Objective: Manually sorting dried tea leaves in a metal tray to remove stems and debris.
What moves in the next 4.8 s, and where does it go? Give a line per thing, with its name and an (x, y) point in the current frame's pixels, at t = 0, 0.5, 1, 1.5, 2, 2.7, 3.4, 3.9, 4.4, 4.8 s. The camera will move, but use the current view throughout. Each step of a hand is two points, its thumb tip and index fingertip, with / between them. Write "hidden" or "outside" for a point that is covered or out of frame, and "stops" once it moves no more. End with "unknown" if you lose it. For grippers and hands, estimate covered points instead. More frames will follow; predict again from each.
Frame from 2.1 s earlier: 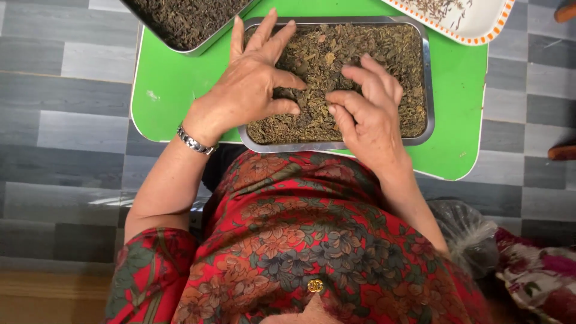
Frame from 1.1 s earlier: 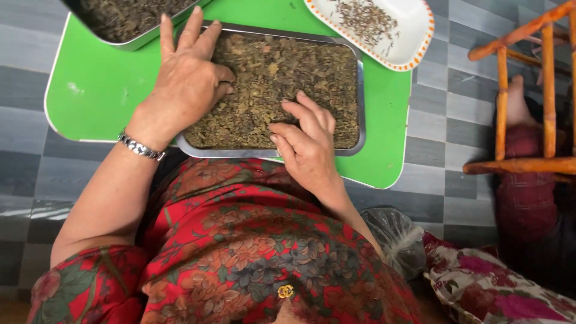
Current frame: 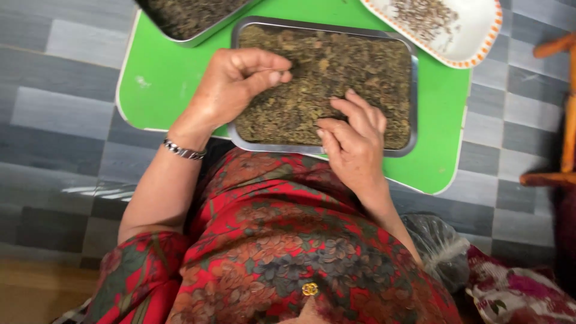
left hand: (283, 77)/(289, 65) (281, 80)/(290, 69) (275, 70)/(286, 60) (256, 133)/(263, 95) (251, 101)/(250, 90) (263, 85)/(258, 82) (267, 105)/(264, 97) (288, 123)/(292, 108) (272, 109)/(268, 104) (277, 132)/(278, 119)

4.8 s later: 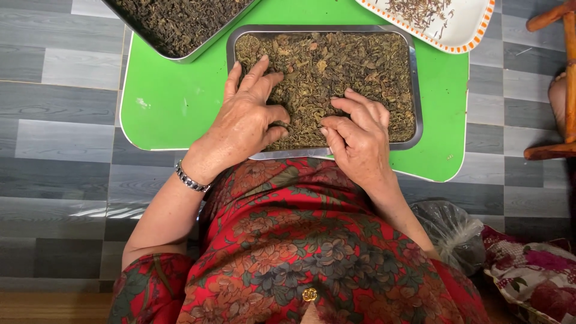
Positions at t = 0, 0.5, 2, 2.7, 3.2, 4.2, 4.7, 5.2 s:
left hand: (284, 136)/(284, 123) (273, 103)/(271, 98) (271, 119)/(267, 125) (272, 113)/(270, 119) (272, 108)/(271, 107) (297, 97)/(301, 103) (300, 99)/(304, 107) (299, 99)/(311, 96)
right hand: (323, 126)/(325, 121) (324, 125)/(326, 122) (324, 125)/(325, 122) (324, 125)/(325, 121) (324, 124)/(325, 120) (331, 114)/(326, 113) (304, 98)/(303, 90) (320, 96)/(318, 94)

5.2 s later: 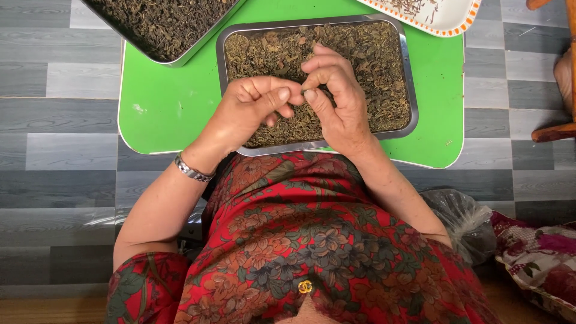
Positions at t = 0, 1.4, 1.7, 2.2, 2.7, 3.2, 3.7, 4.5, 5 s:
left hand: (288, 93)/(301, 90) (269, 94)/(288, 87) (243, 100)/(261, 110) (259, 110)/(283, 121) (271, 107)/(303, 107) (281, 109)/(281, 109) (275, 103)/(280, 102) (286, 118)/(310, 111) (282, 107)/(295, 108)
right hand: (307, 89)/(306, 87) (318, 111)/(321, 104) (318, 113)/(321, 104) (331, 112)/(334, 107) (342, 110)/(344, 108) stops

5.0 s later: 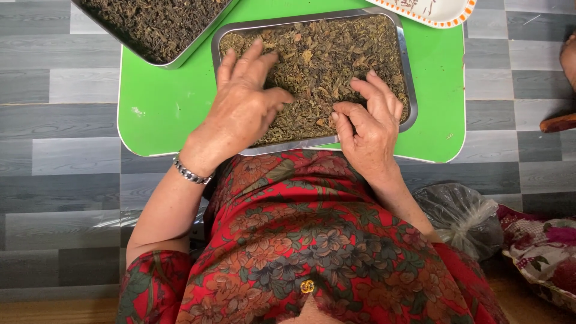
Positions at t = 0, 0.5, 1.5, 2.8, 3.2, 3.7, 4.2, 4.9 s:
left hand: (277, 107)/(290, 107) (281, 106)/(280, 98) (261, 92)/(269, 89) (240, 92)/(236, 91) (252, 92)/(259, 94) (265, 89)/(260, 90) (260, 95)/(265, 86) (267, 96)/(265, 89)
right hand: (335, 110)/(337, 108) (334, 111)/(338, 109) (394, 107)/(394, 98) (302, 103)/(295, 93) (273, 82)/(274, 88) (282, 95)/(277, 97) (291, 99)/(283, 100) (286, 90)/(284, 89)

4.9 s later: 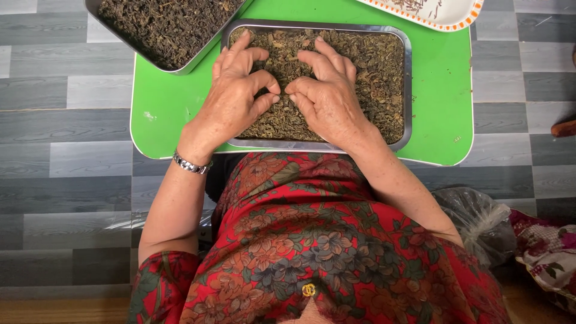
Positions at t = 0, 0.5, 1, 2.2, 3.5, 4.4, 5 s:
left hand: (275, 99)/(273, 92) (281, 99)/(279, 95) (258, 78)/(258, 75) (263, 104)/(262, 98) (270, 123)/(276, 117) (269, 125)/(275, 109) (266, 92)/(260, 82)
right hand: (293, 93)/(292, 92) (283, 103)/(286, 95) (295, 91)/(293, 87) (318, 124)/(320, 122) (318, 125)/(318, 122) (318, 125)/(318, 124) (313, 120)/(314, 113)

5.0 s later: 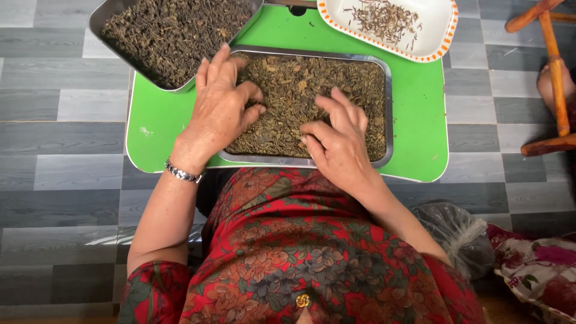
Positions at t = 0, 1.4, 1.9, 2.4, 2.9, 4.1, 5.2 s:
left hand: (260, 111)/(255, 101) (276, 83)/(274, 75) (278, 86)/(273, 77) (249, 76)/(255, 84) (246, 74)/(253, 74) (259, 97)/(253, 88) (269, 122)/(259, 105)
right hand: (304, 137)/(305, 131) (346, 118)/(350, 104) (282, 89)/(278, 70) (255, 103)/(268, 76) (262, 98)/(267, 96) (342, 118)/(345, 108) (364, 135)/(369, 116)

